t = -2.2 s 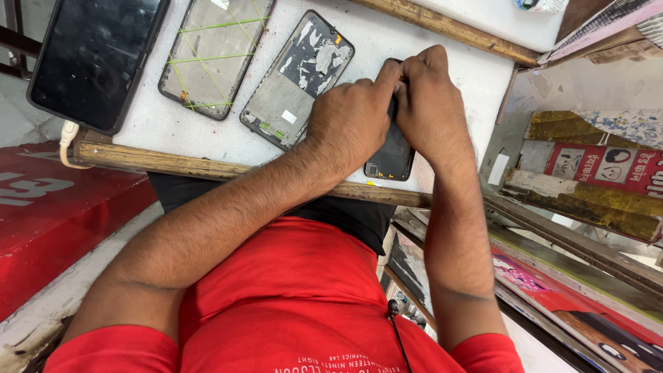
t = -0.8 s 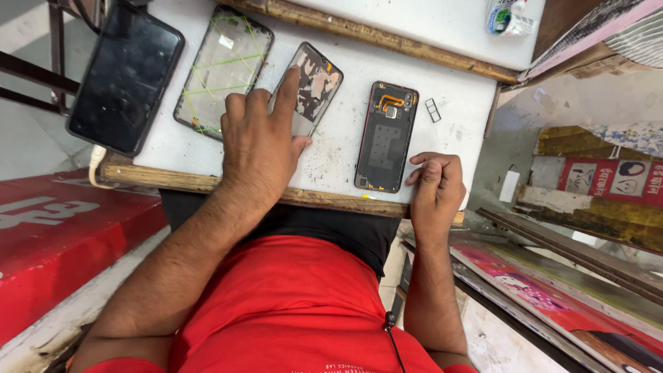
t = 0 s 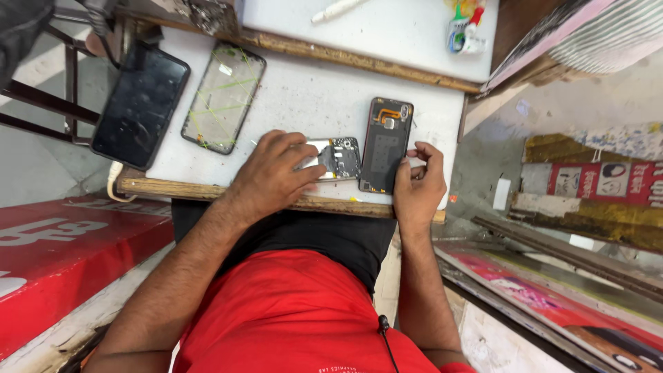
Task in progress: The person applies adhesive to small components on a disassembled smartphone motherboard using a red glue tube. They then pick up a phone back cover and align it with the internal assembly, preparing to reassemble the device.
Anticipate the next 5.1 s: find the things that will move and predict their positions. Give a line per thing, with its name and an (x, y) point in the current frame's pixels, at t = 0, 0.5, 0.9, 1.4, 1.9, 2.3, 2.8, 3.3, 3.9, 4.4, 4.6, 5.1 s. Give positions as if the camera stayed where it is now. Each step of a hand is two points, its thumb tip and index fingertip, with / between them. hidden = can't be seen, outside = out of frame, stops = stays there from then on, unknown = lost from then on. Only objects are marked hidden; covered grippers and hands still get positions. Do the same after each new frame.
opened phone body with battery: (314, 160) (312, 159) (313, 159) (313, 159) (313, 159) (313, 159) (313, 159) (313, 159) (313, 159) (325, 145) (333, 145) (352, 136)
left hand: (311, 189)/(319, 169) (296, 162)/(297, 150) (280, 166)/(276, 171) (313, 244)/(321, 217) (326, 235)/(331, 222) (320, 220)/(322, 211) (307, 213)/(308, 205) (316, 223)/(303, 226) (319, 238)/(306, 238) (312, 174)/(324, 139) (322, 161)/(331, 130) (340, 126)/(337, 116)

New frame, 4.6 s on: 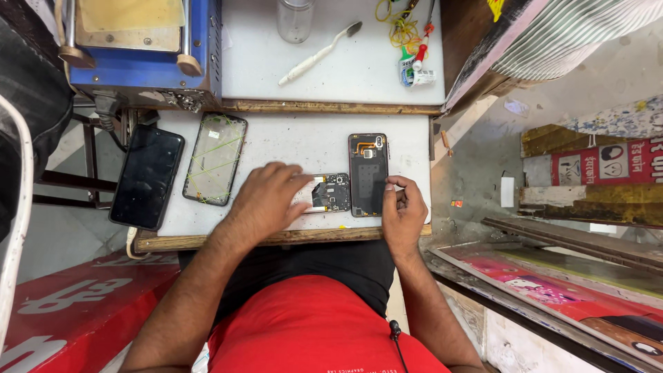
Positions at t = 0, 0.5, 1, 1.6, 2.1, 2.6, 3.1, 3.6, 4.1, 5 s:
maroon phone back cover: (369, 174) (370, 174) (311, 167) (229, 170) (236, 181) (230, 183) (238, 189) (234, 187) (182, 172) (228, 169)
opened phone body with battery: (307, 194) (316, 188) (304, 180) (304, 180) (295, 192) (295, 197) (295, 197) (303, 188) (326, 191) (326, 191)
left hand: (305, 206)/(308, 177) (312, 174)/(309, 165) (316, 186)/(327, 177) (241, 186)/(258, 171) (234, 205)/(240, 202) (226, 205)/(227, 198) (237, 211)/(241, 204) (235, 209)/(240, 201) (198, 201)/(195, 181) (223, 206)/(225, 180)
right hand: (390, 186)/(390, 179) (395, 187)/(400, 175) (343, 192)/(348, 179) (385, 165)/(397, 149) (342, 188)/(341, 175) (300, 161)/(304, 158) (357, 145)/(351, 136) (298, 213)/(292, 180) (311, 278)/(297, 276) (396, 208)/(387, 206)

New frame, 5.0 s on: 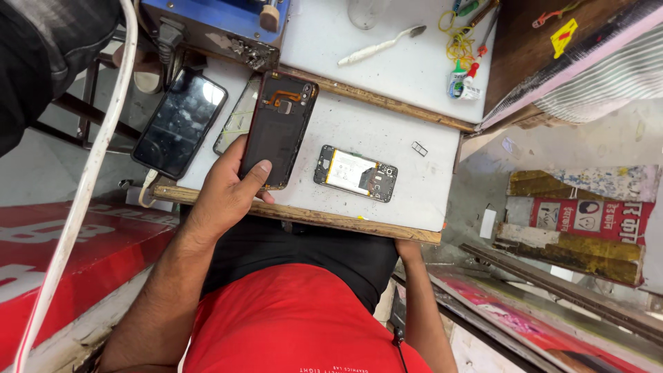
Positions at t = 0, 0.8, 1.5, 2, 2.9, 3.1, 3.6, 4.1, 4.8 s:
maroon phone back cover: (278, 130) (373, 145) (377, 135) (375, 136) (364, 162) (361, 164) (355, 168) stops
left hand: (267, 164)/(272, 140) (350, 145)/(365, 125) (372, 120)/(371, 105) (393, 148)/(398, 132) (383, 185)/(392, 177) (379, 191)/(388, 181) (367, 197)/(376, 188) (373, 194)/(378, 186) (356, 202)/(371, 195)
right hand: (404, 209)/(393, 206) (430, 174)/(441, 151) (408, 153)/(414, 127) (400, 155)/(409, 133) (394, 184)/(401, 162) (390, 188)/(395, 165) (395, 193)/(394, 173) (384, 192)/(386, 172) (382, 192)/(388, 169)

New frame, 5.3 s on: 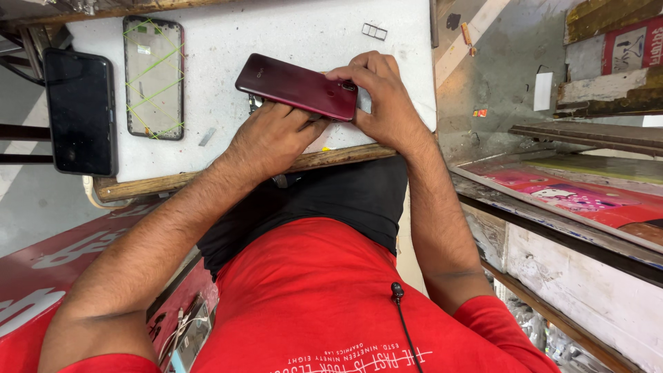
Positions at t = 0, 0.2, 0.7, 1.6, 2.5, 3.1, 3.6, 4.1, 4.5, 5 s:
maroon phone back cover: (297, 87) (295, 86) (299, 88) (299, 89) (302, 89) (304, 90) (307, 93) stops
right hand: (336, 110)/(327, 77) (339, 109)/(329, 77) (334, 115)/(327, 77) (337, 110)/(323, 72) (335, 108)/(320, 70) (332, 113)/(323, 73) (339, 113)/(327, 72) (357, 114)/(330, 73) (349, 114)/(330, 73) (346, 115)/(329, 77)

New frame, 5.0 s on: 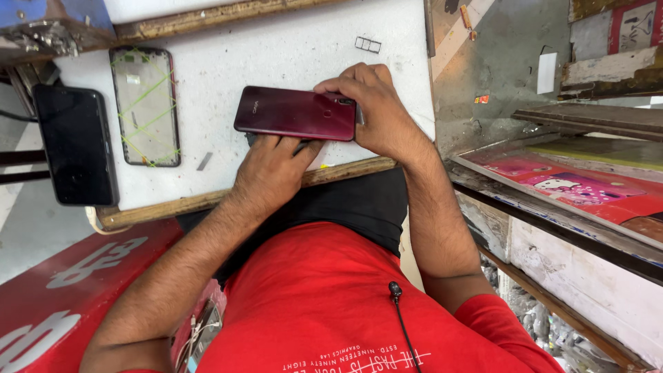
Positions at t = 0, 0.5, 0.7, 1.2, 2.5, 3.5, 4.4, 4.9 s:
maroon phone back cover: (295, 113) (293, 111) (290, 107) (291, 107) (293, 111) (295, 108) (313, 124) (319, 131)
left hand: (305, 158)/(325, 136) (304, 155)/(327, 136) (298, 154)/(320, 137) (298, 153)/(323, 136) (307, 164)/(315, 142) (217, 143)/(197, 111) (253, 168)/(255, 145) (197, 162)/(187, 159)
right hand: (338, 128)/(317, 93) (334, 129)/(316, 92) (340, 128)/(317, 93) (328, 129)/(313, 92) (327, 127)/(304, 99) (325, 124)/(302, 94) (336, 147)/(318, 122) (473, 89)/(457, 100)

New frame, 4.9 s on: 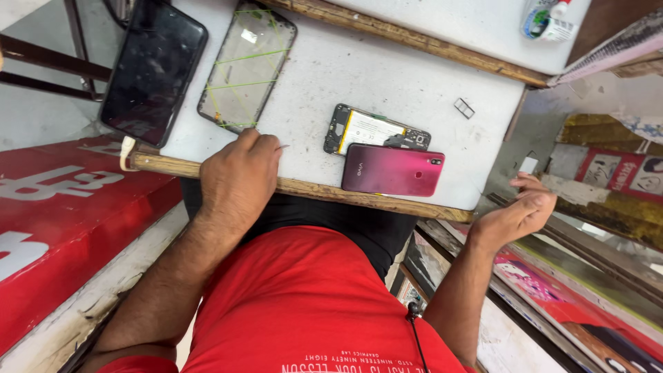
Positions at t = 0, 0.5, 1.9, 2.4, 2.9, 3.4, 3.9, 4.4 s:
red and orange screwdriver: hidden hidden hidden hidden hidden outside (441, 57) (431, 55)
left hand: (282, 154)/(272, 147) (287, 120)/(279, 111) unknown
right hand: (546, 199)/(520, 197) (413, 174)/(427, 158) (413, 165)/(423, 150) (412, 165)/(421, 150) (413, 162)/(421, 147) (416, 162)/(424, 146) (420, 162)/(427, 147) (428, 180)/(436, 167)

